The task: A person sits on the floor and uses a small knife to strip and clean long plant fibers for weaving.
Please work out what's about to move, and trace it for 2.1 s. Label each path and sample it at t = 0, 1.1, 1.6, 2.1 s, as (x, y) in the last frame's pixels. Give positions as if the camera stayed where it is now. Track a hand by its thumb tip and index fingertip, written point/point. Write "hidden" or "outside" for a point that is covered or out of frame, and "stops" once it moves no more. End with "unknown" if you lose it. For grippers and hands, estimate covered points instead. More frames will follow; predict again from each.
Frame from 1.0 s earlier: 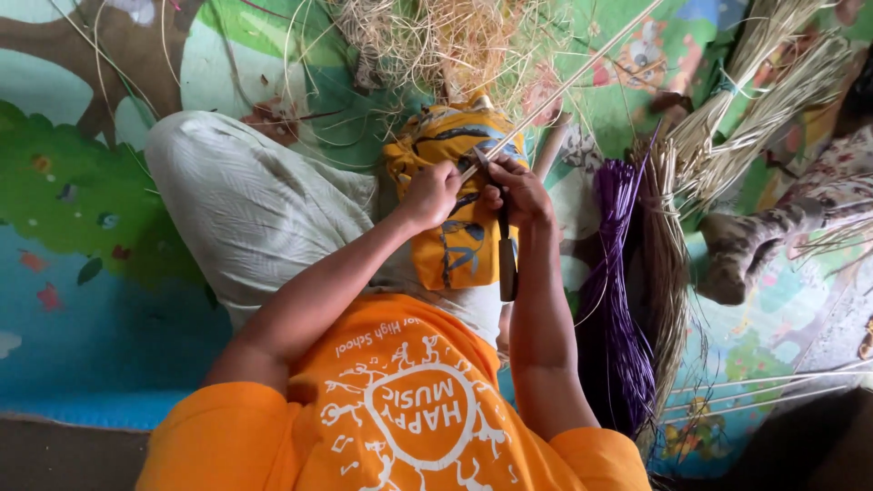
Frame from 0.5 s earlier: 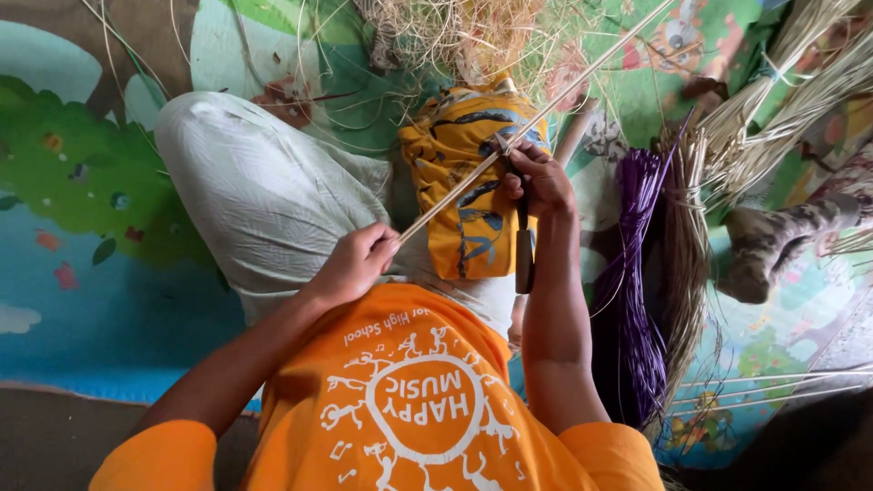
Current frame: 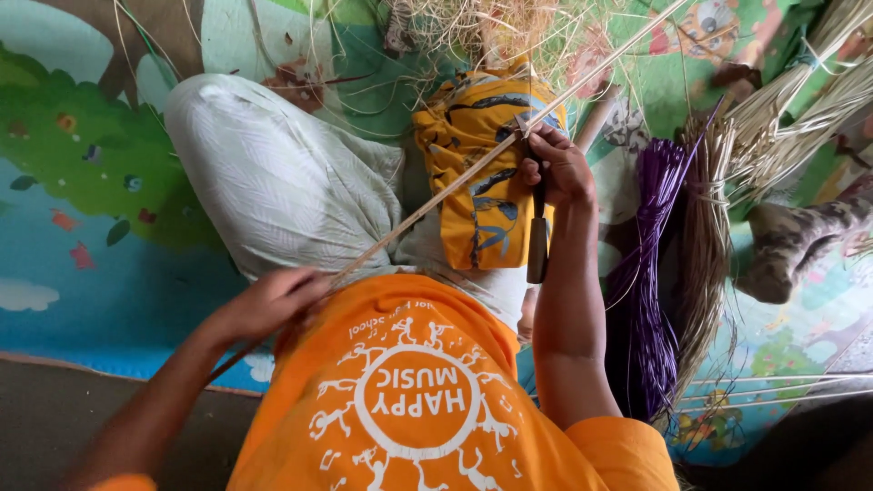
long pale plant fiber strip: (480, 165) (481, 163) (495, 154) (517, 140)
left hand: (321, 291)/(329, 296) (353, 263)/(357, 272) (442, 206)/(440, 218) (483, 170)/(478, 178)

